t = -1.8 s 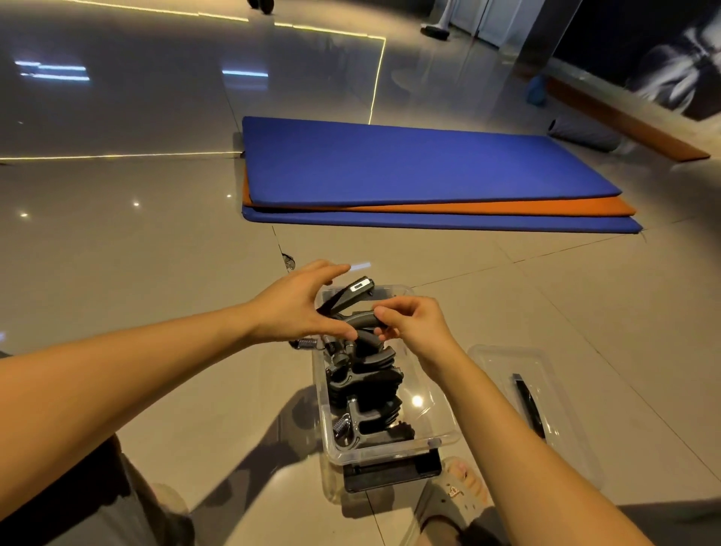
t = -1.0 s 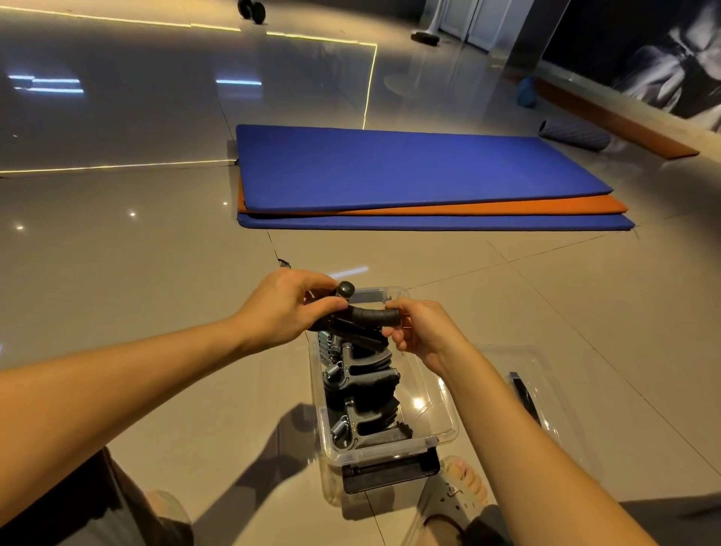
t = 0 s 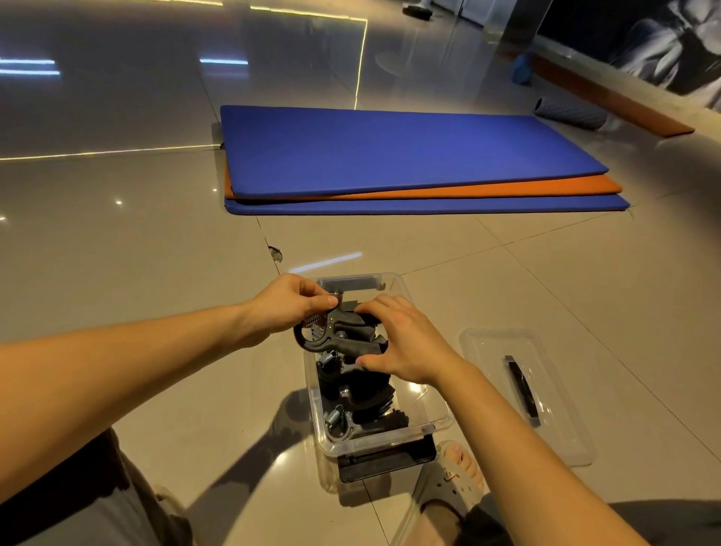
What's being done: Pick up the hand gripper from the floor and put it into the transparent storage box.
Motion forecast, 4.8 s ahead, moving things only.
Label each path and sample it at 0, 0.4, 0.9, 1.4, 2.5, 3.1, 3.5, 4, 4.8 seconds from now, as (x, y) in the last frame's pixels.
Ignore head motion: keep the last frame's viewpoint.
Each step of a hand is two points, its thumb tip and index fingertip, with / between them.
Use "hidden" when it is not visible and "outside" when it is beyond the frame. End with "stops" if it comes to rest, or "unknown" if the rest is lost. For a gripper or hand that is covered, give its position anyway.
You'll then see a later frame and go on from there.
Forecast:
dark grey hand gripper: (338, 330) (350, 371) (356, 397) (354, 416) (337, 461) stops
left hand: (337, 298)/(335, 308) (314, 374)/(310, 312) (328, 402)/(317, 320) (326, 404)/(319, 319) (234, 487)/(217, 379) unknown
right hand: (355, 356)/(355, 306) (368, 394)/(365, 346) (382, 416)/(371, 374) (376, 426)/(364, 385) (272, 400)/(285, 364) unknown

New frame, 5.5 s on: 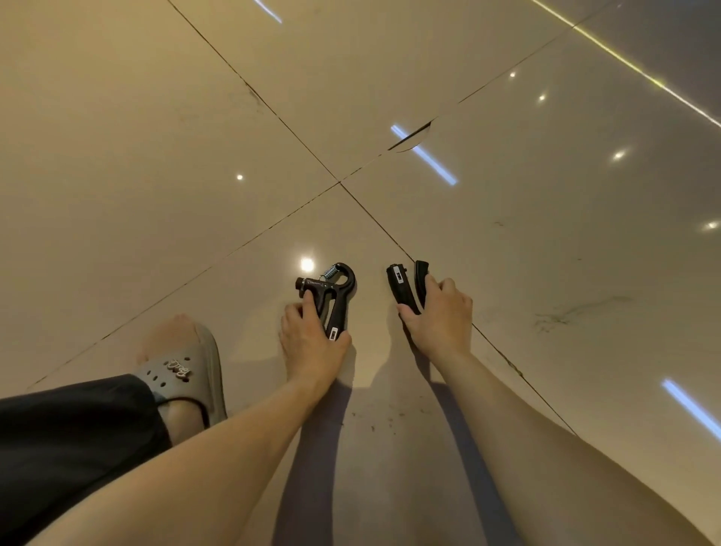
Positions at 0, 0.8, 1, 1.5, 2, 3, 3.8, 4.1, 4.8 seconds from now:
dark grey hand gripper: (330, 295) outside hidden hidden hidden hidden hidden hidden hidden
dark grey hand gripper: (411, 295) outside hidden hidden hidden hidden hidden hidden hidden
left hand: (346, 332)/(307, 292) outside unknown
right hand: (399, 301)/(423, 287) outside unknown

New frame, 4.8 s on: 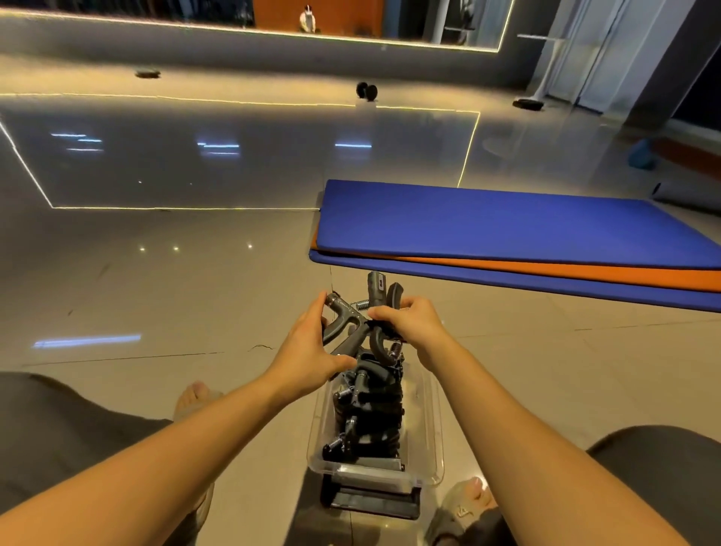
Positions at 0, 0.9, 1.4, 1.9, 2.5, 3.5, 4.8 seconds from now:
dark grey hand gripper: (350, 323) (358, 370) (372, 378) (371, 350) (375, 348) (374, 354) hidden
dark grey hand gripper: (385, 316) (387, 335) (395, 332) (428, 333) (426, 343) (422, 349) (395, 361)
left hand: (358, 358)/(324, 286) (364, 357)/(346, 340) (364, 342)/(367, 332) (343, 342)/(343, 341) (356, 360)/(351, 355) (361, 365)/(359, 362) (374, 367)/(377, 341)
right hand: (366, 311)/(386, 315) (370, 332)/(374, 326) (379, 332)/(383, 328) (410, 332)/(418, 323) (410, 343)/(422, 338) (407, 352)/(415, 344) (385, 378)/(379, 350)

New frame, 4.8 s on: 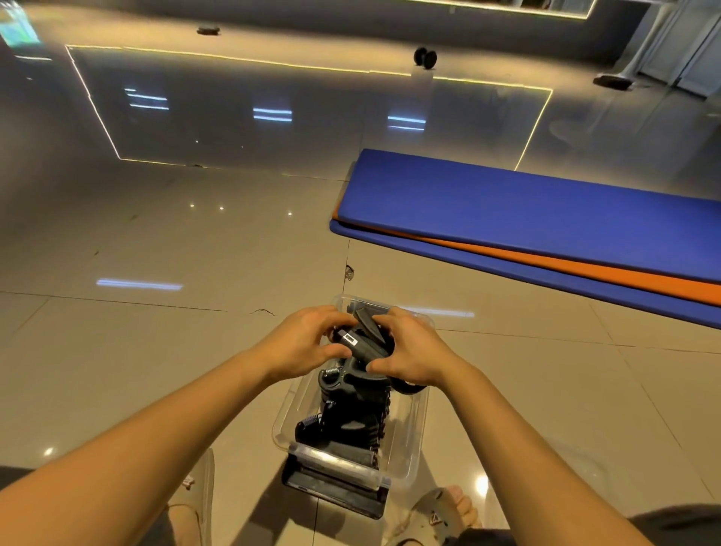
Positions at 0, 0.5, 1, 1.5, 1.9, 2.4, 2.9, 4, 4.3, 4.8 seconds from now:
dark grey hand gripper: (377, 347) (367, 318) (367, 302) (361, 335) (359, 336) (362, 346) (351, 351) (334, 423) (332, 425) (345, 426)
left hand: (352, 349)/(361, 321) (341, 335)/(350, 308) (338, 319)/(335, 288) (341, 294)/(331, 295) (357, 305)/(352, 315) (342, 314)/(353, 309) (335, 318)/(354, 309) (294, 407)/(298, 363) (297, 411)/(294, 369) (374, 473)/(305, 404)
right hand: (362, 363)/(363, 332) (364, 333)/(366, 288) (412, 312)/(402, 311) (383, 315)/(383, 306) (363, 335)/(365, 305) (389, 351)/(381, 308) (374, 369)/(373, 313) (341, 439)/(350, 402) (341, 435)/(353, 401) (457, 455)/(476, 442)

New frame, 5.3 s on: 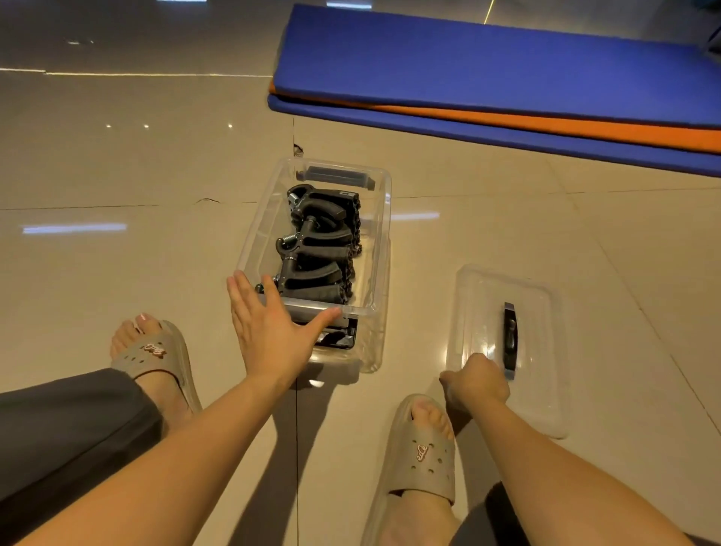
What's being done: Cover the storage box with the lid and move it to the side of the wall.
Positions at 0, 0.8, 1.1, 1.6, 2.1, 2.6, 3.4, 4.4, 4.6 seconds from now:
transparent storage box: (317, 265) (317, 265) (317, 265) (317, 265) (317, 265) (317, 265) (317, 265) (317, 265) (317, 281)
clear lid with black handle: (509, 346) (495, 300) (486, 267) (407, 150) (284, 79) (266, 147) (308, 236) (288, 270) (291, 268)
left hand: (338, 302)/(261, 272) (336, 303)/(261, 270) (337, 303)/(259, 265) (275, 175)/(242, 155) (81, 6)/(50, 19) (153, 185)/(151, 214) (336, 290)/(332, 304) (268, 333)/(273, 367) (265, 337)/(258, 366)
right hand: (447, 374)/(465, 377) (449, 324)/(456, 339) (454, 283)/(465, 299) (353, 197)/(374, 206) (314, 188)/(324, 167) (368, 150)/(365, 134) (376, 171)/(356, 161) (351, 198)/(351, 203) (352, 199)/(354, 200)

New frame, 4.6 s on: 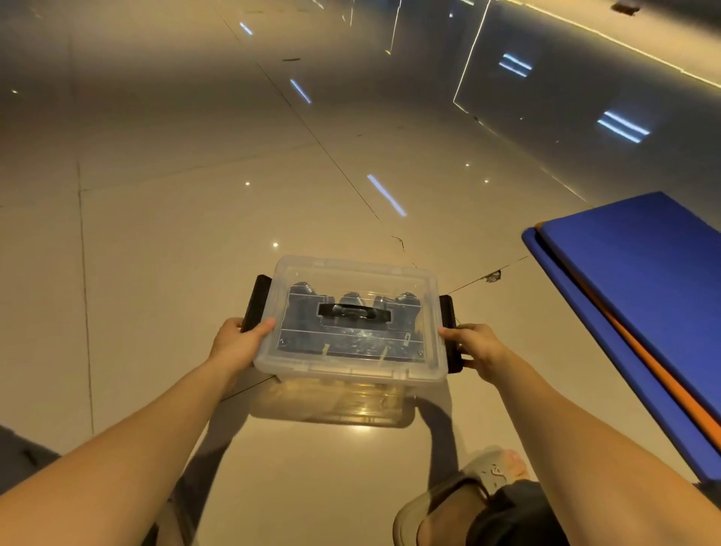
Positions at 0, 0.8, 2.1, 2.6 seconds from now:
transparent storage box: (351, 341) (350, 334) outside outside
clear lid with black handle: (353, 316) (349, 311) outside outside
left hand: (273, 318)/(259, 327) (268, 321)/(264, 303) outside outside
right hand: (438, 331)/(444, 335) (425, 332)/(430, 322) outside outside

